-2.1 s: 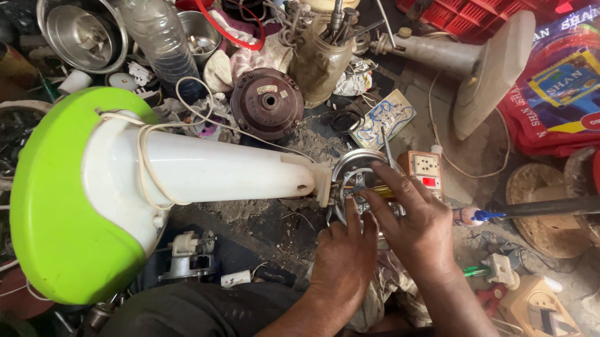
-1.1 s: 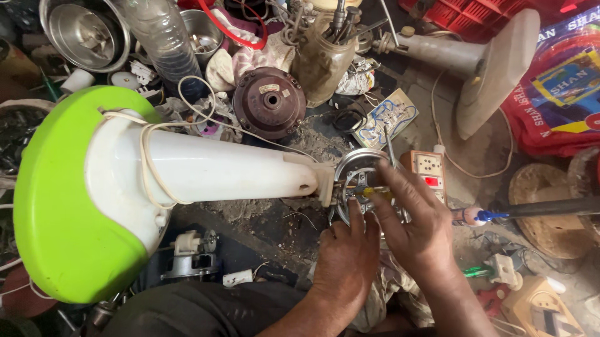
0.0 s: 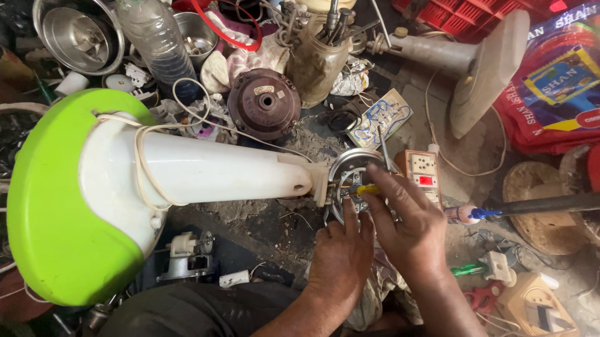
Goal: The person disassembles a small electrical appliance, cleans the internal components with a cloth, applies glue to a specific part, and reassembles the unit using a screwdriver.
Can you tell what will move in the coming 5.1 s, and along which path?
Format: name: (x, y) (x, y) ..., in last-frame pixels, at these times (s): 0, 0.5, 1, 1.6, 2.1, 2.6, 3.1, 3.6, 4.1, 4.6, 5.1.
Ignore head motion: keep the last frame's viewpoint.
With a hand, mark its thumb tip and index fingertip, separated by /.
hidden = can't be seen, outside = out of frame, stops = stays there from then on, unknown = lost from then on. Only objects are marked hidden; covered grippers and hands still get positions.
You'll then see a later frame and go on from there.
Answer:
short yellow-handled screwdriver: (367, 189) (370, 189) (372, 191) (359, 190) (363, 194) (396, 199) (383, 190) (378, 191) (374, 191) (374, 184) (379, 188)
left hand: (358, 256)/(355, 211) (356, 249)/(355, 211) (351, 246)/(356, 209) (338, 218)/(336, 158) (347, 217)/(333, 184) (347, 216)/(338, 178) (347, 216)/(336, 179) (347, 216)/(336, 179) (344, 217)/(335, 180) (350, 212)/(338, 179) (349, 211)/(337, 185)
right hand: (371, 196)/(376, 165) (372, 198)/(372, 164) (364, 193)/(378, 179) (377, 201)/(364, 185) (376, 200)/(374, 189) (398, 194)/(409, 188) (390, 191)/(392, 180) (383, 191)/(386, 183) (389, 195)/(384, 187) (382, 193)/(395, 188) (379, 188)/(401, 193)

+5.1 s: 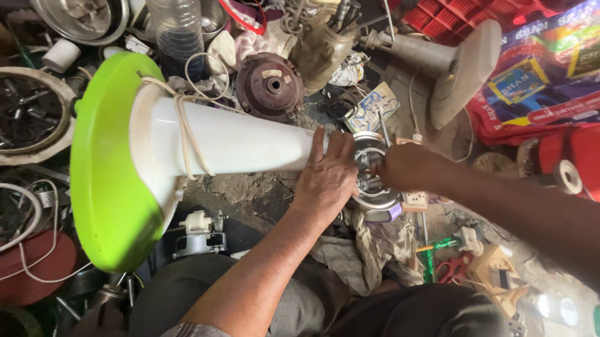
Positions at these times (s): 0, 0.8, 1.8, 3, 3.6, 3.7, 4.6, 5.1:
short yellow-handled screwdriver: (374, 171) hidden hidden (393, 181) (372, 161) (369, 161) (397, 165) (384, 177)
left hand: (348, 192)/(338, 168) (349, 185)/(341, 166) (351, 181)/(343, 165) (346, 197)/(347, 160) (346, 195)/(333, 169) stops
right hand: (376, 171)/(394, 176) (378, 183)/(384, 185) (386, 192)/(383, 185) (391, 190)/(388, 170) (367, 170)/(370, 155) (367, 170)/(369, 155) (396, 167)/(402, 153) (385, 185)/(394, 174)

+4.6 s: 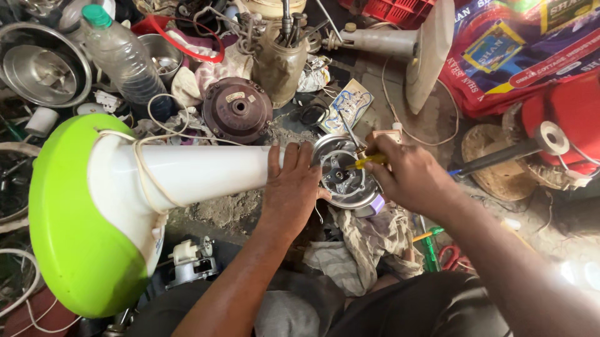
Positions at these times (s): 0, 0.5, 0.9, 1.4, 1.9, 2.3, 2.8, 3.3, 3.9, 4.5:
short yellow-handled screwdriver: (367, 162) (359, 175) (373, 172) (376, 171) (363, 173) (374, 171) (371, 173) (370, 170) (368, 172) (374, 255)
right hand: (365, 164)/(369, 149) (361, 183)/(368, 171) (375, 183)/(381, 170) (381, 179)/(385, 165) (377, 181)/(362, 169) (393, 177)/(376, 166) (393, 182)/(371, 169) (386, 176)/(372, 165) (377, 179)/(382, 177) (375, 257)/(373, 243)

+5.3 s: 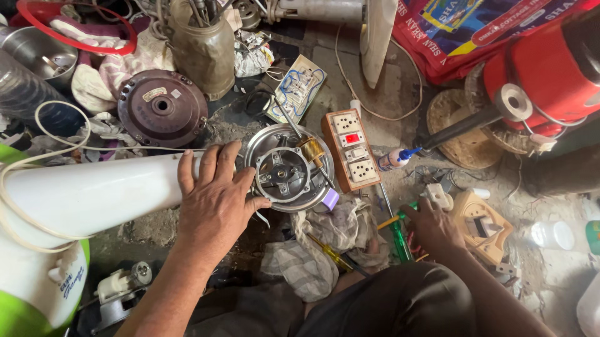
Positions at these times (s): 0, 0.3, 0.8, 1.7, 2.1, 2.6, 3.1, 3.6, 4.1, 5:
long screwdriver with green handle and yellow shaft: (391, 221) (391, 221) (422, 221) (403, 157) (370, 169) (358, 181) (358, 155) (364, 185) (341, 204) (343, 153)
left hand: (271, 206)/(249, 176) (273, 205)/(253, 171) (274, 203)/(254, 171) (278, 201)/(259, 166) stops
right hand: (413, 227)/(400, 206) (427, 232)/(417, 204) (454, 218)/(450, 204) (569, 115)/(541, 150) (540, 108)/(508, 143) (513, 95)/(491, 122) (486, 101)/(466, 113) (485, 157)/(474, 165) (522, 198)/(488, 207) (476, 69)/(470, 106)

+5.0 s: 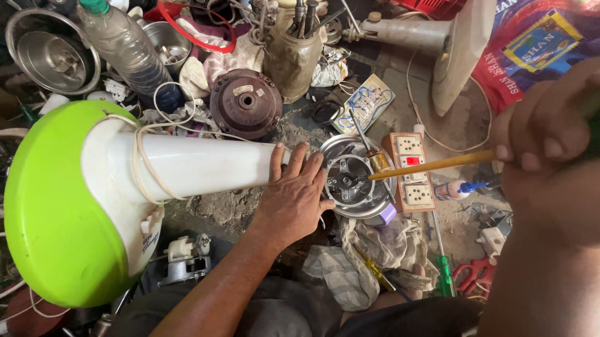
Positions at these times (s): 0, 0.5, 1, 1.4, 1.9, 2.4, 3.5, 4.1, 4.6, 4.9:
long screwdriver with green handle and yellow shaft: (450, 162) (451, 157) (445, 165) (444, 155) (453, 150) (463, 154) (457, 150) (465, 162) (454, 156) (455, 159)
right hand: (582, 110)/(567, 145) (591, 102)/(568, 127) (581, 162)/(542, 177) (578, 128)/(544, 153) (589, 104)/(555, 139) outside/(567, 146) outside (586, 131)/(552, 140) (567, 126)/(553, 137) (564, 134)/(550, 143)

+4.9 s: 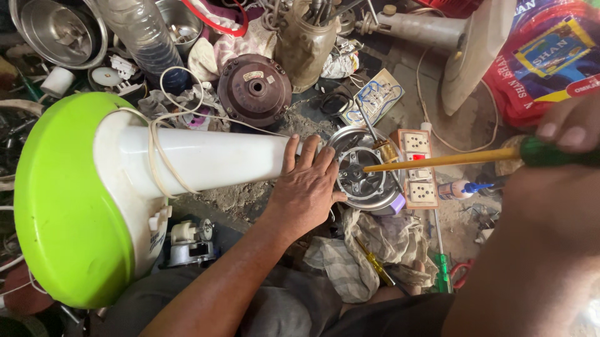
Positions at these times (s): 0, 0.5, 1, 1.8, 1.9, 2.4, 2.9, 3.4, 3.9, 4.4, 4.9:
long screwdriver with green handle and yellow shaft: (461, 159) (457, 166) (457, 200) (463, 200) (462, 200) (460, 191) (458, 184) (433, 162) (425, 149) (429, 141) (567, 203)
right hand: (573, 140)/(557, 148) (567, 163)/(551, 168) (557, 226)/(542, 225) (587, 234)/(577, 236) (578, 230)/(571, 232) (564, 206)/(554, 210) (580, 182)/(563, 190) (554, 134)/(528, 150) (543, 82)/(503, 111) (552, 101)/(523, 118) outside

